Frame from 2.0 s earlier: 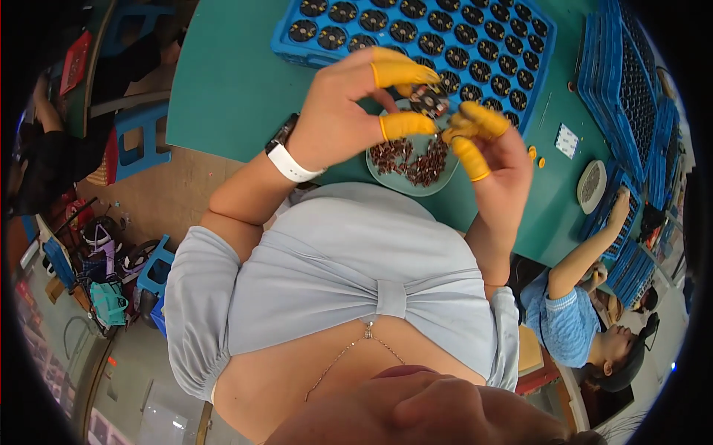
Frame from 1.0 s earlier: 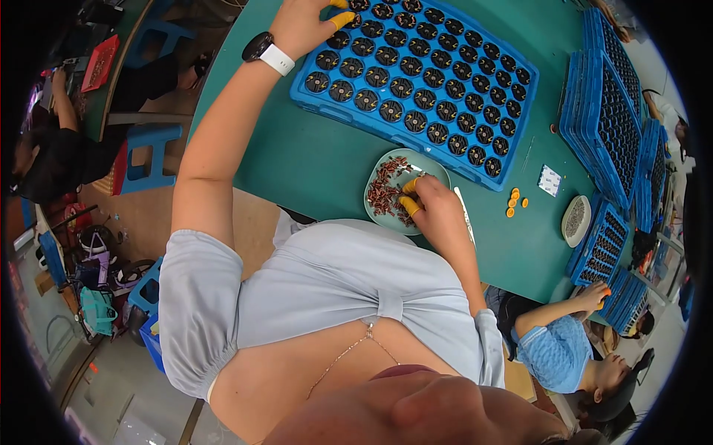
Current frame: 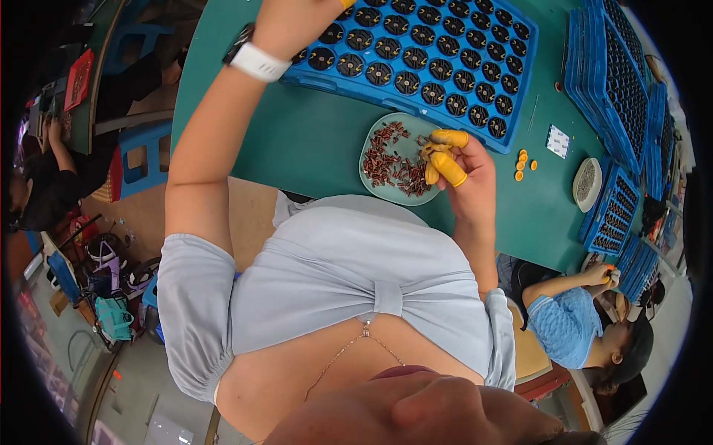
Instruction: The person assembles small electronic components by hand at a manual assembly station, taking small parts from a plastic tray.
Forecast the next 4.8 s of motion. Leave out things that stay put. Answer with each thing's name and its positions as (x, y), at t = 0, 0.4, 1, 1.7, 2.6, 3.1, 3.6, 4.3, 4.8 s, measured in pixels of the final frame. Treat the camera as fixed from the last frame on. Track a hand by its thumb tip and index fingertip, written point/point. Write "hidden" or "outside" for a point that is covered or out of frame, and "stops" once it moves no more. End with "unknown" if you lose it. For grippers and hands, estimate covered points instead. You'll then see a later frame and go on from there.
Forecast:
black round motor end cap: (343, 11) (398, 159) (393, 146) (394, 147) (405, 146) hidden hidden hidden hidden
small copper coil with wire leads: (427, 145) (434, 149) (432, 148) (437, 151) (450, 149) (450, 161) (451, 165) (458, 163) (462, 178)
left hand: (373, 9)/outside (417, 141)/(424, 146) (418, 154)/(419, 142) (413, 158)/(417, 144) (427, 162)/(432, 141) (425, 169)/(436, 148) (422, 174)/(436, 153) (418, 168)/(436, 153) (407, 177)/(437, 170)
right hand: (438, 156)/(436, 142) (441, 159)/(446, 138) (432, 164)/(438, 138) (447, 163)/(450, 141) (449, 162)/(460, 148) (449, 170)/(460, 156) (452, 176)/(459, 162) (469, 166)/(468, 138) (473, 182)/(468, 159)

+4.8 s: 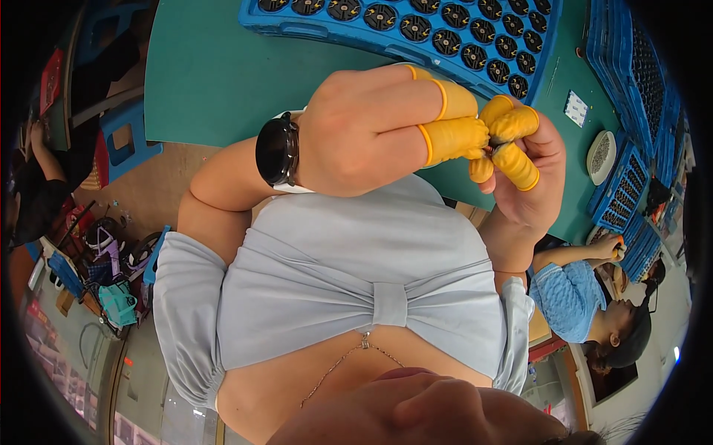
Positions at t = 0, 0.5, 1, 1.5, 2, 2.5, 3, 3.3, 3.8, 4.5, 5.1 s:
black round motor end cap: hidden hidden hidden hidden hidden hidden (419, 101) (432, 105) (453, 113) (459, 108) (462, 117)
small copper coil with wire leads: (489, 148) (491, 150) (492, 154) (495, 152) (494, 154) (490, 149) (482, 118) (479, 103) (479, 130) (507, 134) (470, 145)
left hand: (418, 142)/(459, 136) (421, 152)/(452, 136) (415, 152)/(461, 142) (416, 150)/(460, 139) (414, 157)/(444, 145) (425, 155)/(408, 145) (456, 114)/(464, 94) (449, 120)/(475, 89) (440, 143)/(465, 78) (447, 144)/(472, 85) (451, 156)/(476, 95)
right hand: (503, 154)/(498, 125) (506, 161)/(498, 125) (505, 164)/(497, 126) (509, 160)/(499, 124) (507, 164)/(496, 128) (503, 156)/(493, 127) (478, 134)/(491, 99) (486, 117)/(499, 95) (484, 139)/(498, 121) (507, 143)/(519, 124) (467, 159)/(484, 136)

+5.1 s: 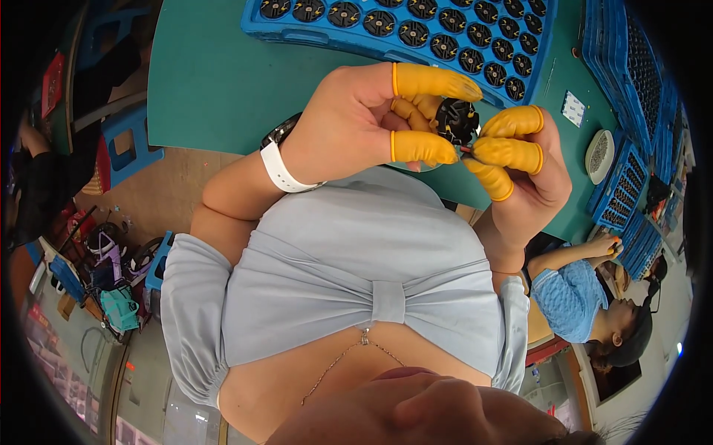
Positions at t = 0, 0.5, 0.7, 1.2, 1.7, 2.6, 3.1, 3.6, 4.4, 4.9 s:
black round motor end cap: (457, 121) (457, 125) (457, 128) (459, 135) (457, 141) (448, 120) (446, 110) (443, 110) (450, 116) (445, 122)
small copper coil with wire leads: (466, 149) (469, 152) (460, 148) (462, 159) (455, 165) (462, 139) (464, 124) (461, 119) (468, 129) (462, 137)
left hand: (447, 160)/(470, 99) (446, 162)/(473, 104) (444, 163)/(472, 106) (439, 171)/(472, 108) (439, 176)/(473, 122) (438, 144)/(461, 86) (442, 137)/(464, 79) (440, 137)/(465, 91) (445, 143)/(477, 102) (438, 143)/(474, 108)
right hand: (463, 163)/(479, 140) (466, 162)/(483, 136) (465, 164)/(478, 137) (467, 179)/(481, 147) (465, 185)/(478, 151) (462, 151)/(478, 128) (468, 139)/(484, 123) (470, 129)/(488, 112) (469, 140)/(487, 129) (459, 148)/(474, 128)

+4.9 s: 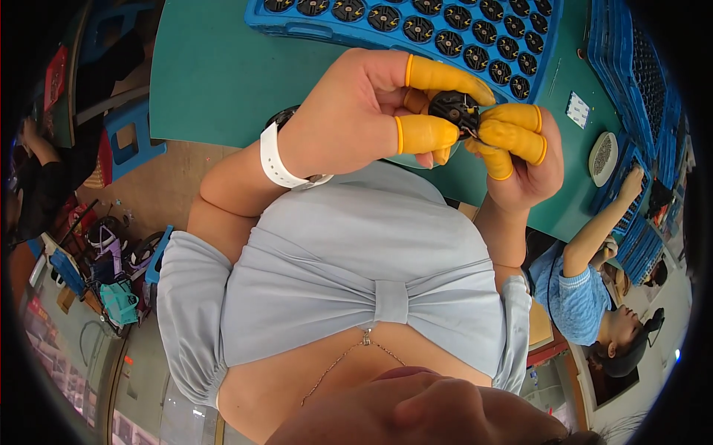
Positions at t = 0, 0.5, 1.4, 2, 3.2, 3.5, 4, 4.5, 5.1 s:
black round motor end cap: (453, 115) (461, 124) (455, 114) (459, 114) (458, 97) (460, 96) (455, 91) (437, 79) (421, 88)
small copper coil with wire leads: (470, 131) (471, 141) hidden hidden (470, 115) (472, 114) (467, 109) (454, 94) (437, 103)
metal tweezers: hidden hidden hidden hidden hidden hidden (485, 141) (512, 140) (504, 153)
left hand: (446, 135)/(483, 101) (449, 146)/(479, 108) (445, 136)/(475, 97) (452, 143)/(483, 96) (453, 121)/(475, 79) (458, 120)/(480, 76) (450, 112)/(471, 69) (440, 96)/(455, 61) (423, 107)/(453, 68)
right hand: (466, 142)/(482, 122) (479, 150)/(490, 119) (465, 129)/(492, 106) (465, 133)/(498, 116) (487, 122)/(498, 95) (488, 117)/(499, 91) (497, 152)/(507, 136) (506, 152)/(518, 144) (486, 151)/(493, 138)

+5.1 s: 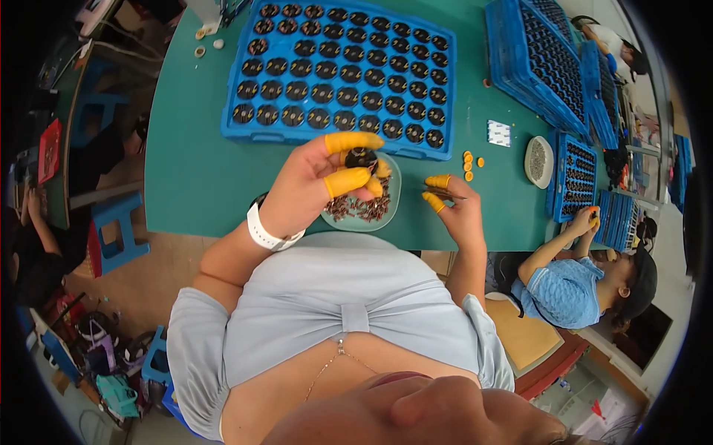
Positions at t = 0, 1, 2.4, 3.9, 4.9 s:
metal tweezers: (443, 194) (421, 221) (433, 201) (442, 203) (452, 202)
left hand: (364, 173)/(378, 143) (358, 167)/(369, 139) (363, 169)/(373, 130) (371, 182)/(388, 145) (376, 185)/(393, 146)
right hand: (429, 197)/(431, 185) (405, 208)/(400, 197) (400, 190)/(407, 175) (406, 198)/(420, 179) (422, 199)/(431, 182)

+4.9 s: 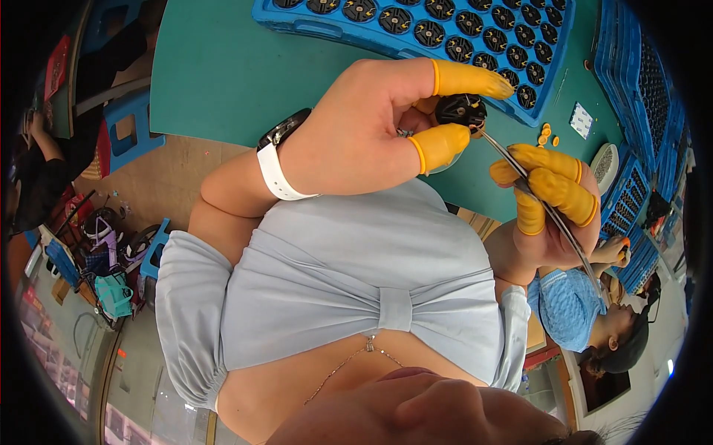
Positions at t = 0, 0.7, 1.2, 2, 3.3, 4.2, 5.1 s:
black round motor end cap: (461, 113) (460, 110) (454, 104) (460, 113) (456, 164) (454, 121) (455, 114)
small copper coil with wire leads: (477, 129) (474, 126) (471, 118) (474, 128) (459, 183) (469, 139) (470, 131)
metal tweezers: (548, 208) (546, 205) (525, 203) (536, 205) (539, 206) (540, 222) (520, 223)
left hand: (459, 139)/(500, 96) (458, 134)/(502, 92) (460, 132)/(492, 102) (461, 143)/(499, 106) (445, 188)/(479, 175) (459, 151)/(494, 128) (456, 133)/(489, 115)
right hand: (512, 185)/(531, 167) (514, 186)/(532, 168) (495, 181)/(514, 173) (501, 184)/(520, 171) (519, 212)/(522, 186) (504, 209)/(527, 195) (493, 196)/(508, 189)

